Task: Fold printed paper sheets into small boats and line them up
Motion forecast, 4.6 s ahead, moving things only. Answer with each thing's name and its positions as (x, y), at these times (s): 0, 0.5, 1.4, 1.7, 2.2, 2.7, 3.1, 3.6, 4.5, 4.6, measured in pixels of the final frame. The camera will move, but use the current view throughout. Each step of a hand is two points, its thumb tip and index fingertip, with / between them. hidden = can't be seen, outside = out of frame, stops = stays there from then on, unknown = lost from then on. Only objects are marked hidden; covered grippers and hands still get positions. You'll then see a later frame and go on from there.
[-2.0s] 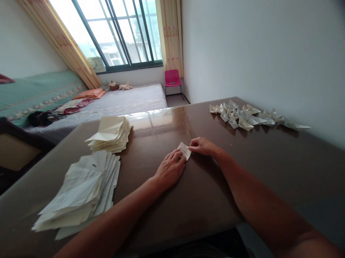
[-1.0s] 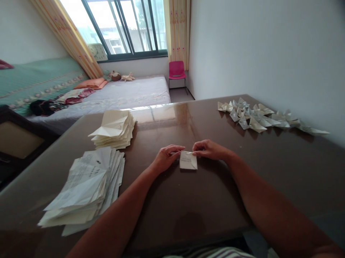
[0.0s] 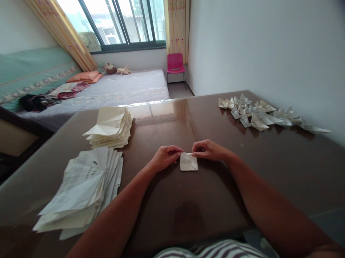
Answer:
small folded paper sheet: (189, 162) (187, 156) (184, 153) (184, 150) (184, 148) (186, 148) (185, 153) (186, 150) stops
left hand: (182, 154)/(184, 154) (180, 150)/(179, 150) (182, 147)/(180, 151) (183, 148)/(181, 149) (181, 150)/(180, 142) (183, 156)/(187, 149) (183, 158)/(186, 150) (182, 157)/(184, 153) (178, 151)/(179, 151) (178, 150)/(178, 150)
right hand: (193, 156)/(195, 156) (192, 150)/(194, 151) (187, 154)/(185, 141) (187, 154)/(184, 142) (186, 150)/(186, 145) (188, 149)/(187, 143) (184, 165)/(180, 145) (188, 160)/(181, 145) (190, 147)/(189, 148) (189, 146)/(189, 148)

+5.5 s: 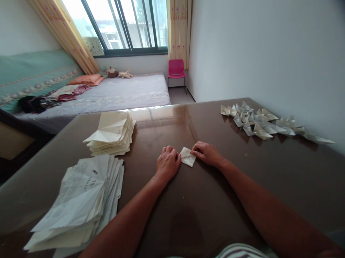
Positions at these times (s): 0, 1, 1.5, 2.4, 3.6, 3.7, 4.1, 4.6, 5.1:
left hand: (180, 155)/(177, 159) (185, 163)/(187, 159) (182, 163)/(185, 159) (182, 158)/(183, 154) (180, 164)/(183, 162) (179, 161)/(181, 161) (177, 156)/(178, 150) (178, 157)/(178, 156) (177, 157)/(179, 156)
right hand: (190, 151)/(194, 153) (189, 150)/(195, 153) (193, 151)/(198, 151) (189, 157)/(189, 149) (191, 161)/(188, 161) (190, 158)/(188, 160) (188, 155)/(188, 154) stops

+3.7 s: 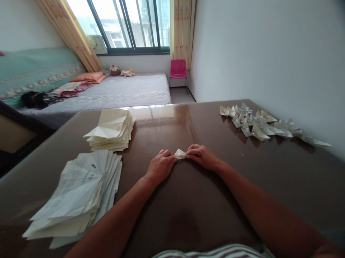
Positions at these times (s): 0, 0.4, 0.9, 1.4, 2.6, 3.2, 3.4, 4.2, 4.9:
left hand: (176, 159)/(178, 159) (174, 154)/(176, 148) (175, 155)/(175, 154) (175, 155)/(176, 154) (176, 158)/(180, 157) (175, 158)/(180, 157) (175, 158)/(180, 157) (175, 163)/(177, 159) (174, 163)/(175, 162)
right hand: (187, 156)/(185, 158) (186, 153)/(186, 153) (187, 153)/(185, 154) (188, 153)/(185, 154) (188, 153)/(185, 154) (188, 154)/(185, 154) (188, 154)/(185, 154) (188, 163)/(181, 158) (198, 161)/(188, 159)

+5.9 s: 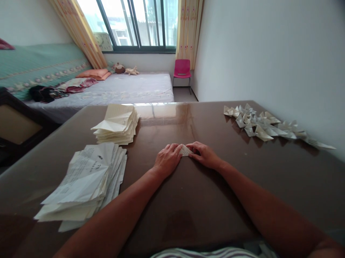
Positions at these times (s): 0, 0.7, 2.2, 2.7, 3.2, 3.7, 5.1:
left hand: (182, 155)/(183, 147) (180, 157)/(183, 156) (187, 157)/(187, 147) (186, 158)/(189, 147) (186, 157)/(188, 148) (187, 156)/(187, 153) (188, 153)/(187, 156)

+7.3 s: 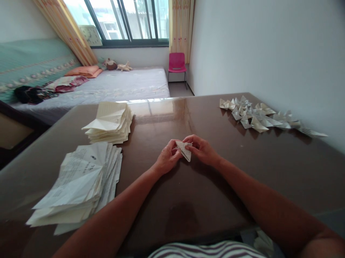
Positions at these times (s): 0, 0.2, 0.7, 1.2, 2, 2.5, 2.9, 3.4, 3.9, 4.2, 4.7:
left hand: (183, 150)/(182, 146) (181, 150)/(182, 145) (182, 151)/(186, 145) (181, 152)/(186, 143) (179, 152)/(182, 146) (177, 151)/(179, 149) (179, 148)/(176, 147) (178, 151)/(177, 150) (178, 154)/(179, 154) (179, 156)/(181, 156) (177, 160)/(184, 158)
right hand: (186, 148)/(184, 144) (184, 150)/(183, 146) (186, 150)/(187, 146) (185, 150)/(188, 146) (186, 148)/(186, 145) (188, 149)/(187, 147) (188, 147)/(187, 143) (185, 153)/(184, 146) (190, 155)/(186, 155) (191, 156)/(186, 156) (192, 156)/(184, 156)

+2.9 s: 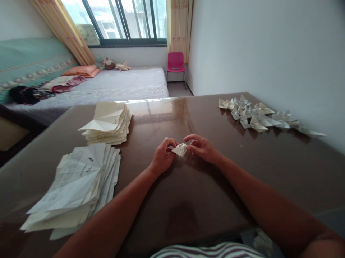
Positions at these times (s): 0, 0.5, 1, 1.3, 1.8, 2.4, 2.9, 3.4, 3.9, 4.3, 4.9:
small folded paper sheet: (180, 150) (181, 151) (183, 154) (183, 154) (183, 153) (182, 153) (184, 153) (183, 154) (184, 153) (185, 154) (186, 159)
left hand: (178, 149)/(175, 148) (177, 152)/(176, 151) (177, 155)/(178, 155) (178, 156)/(180, 156) (176, 161)/(184, 159) (177, 161)/(185, 159) (177, 161)/(185, 158) (181, 165)/(185, 160) (181, 162)/(185, 160) (184, 158)/(184, 155) (183, 160)/(184, 149)
right hand: (187, 148)/(186, 143) (184, 154)/(183, 147) (190, 155)/(186, 155) (191, 157)/(185, 156) (191, 157)/(183, 157) (189, 161)/(182, 159) (193, 152)/(185, 154) (193, 156)/(182, 151) (185, 153)/(185, 147) (189, 154)/(187, 149) (188, 161)/(183, 150)

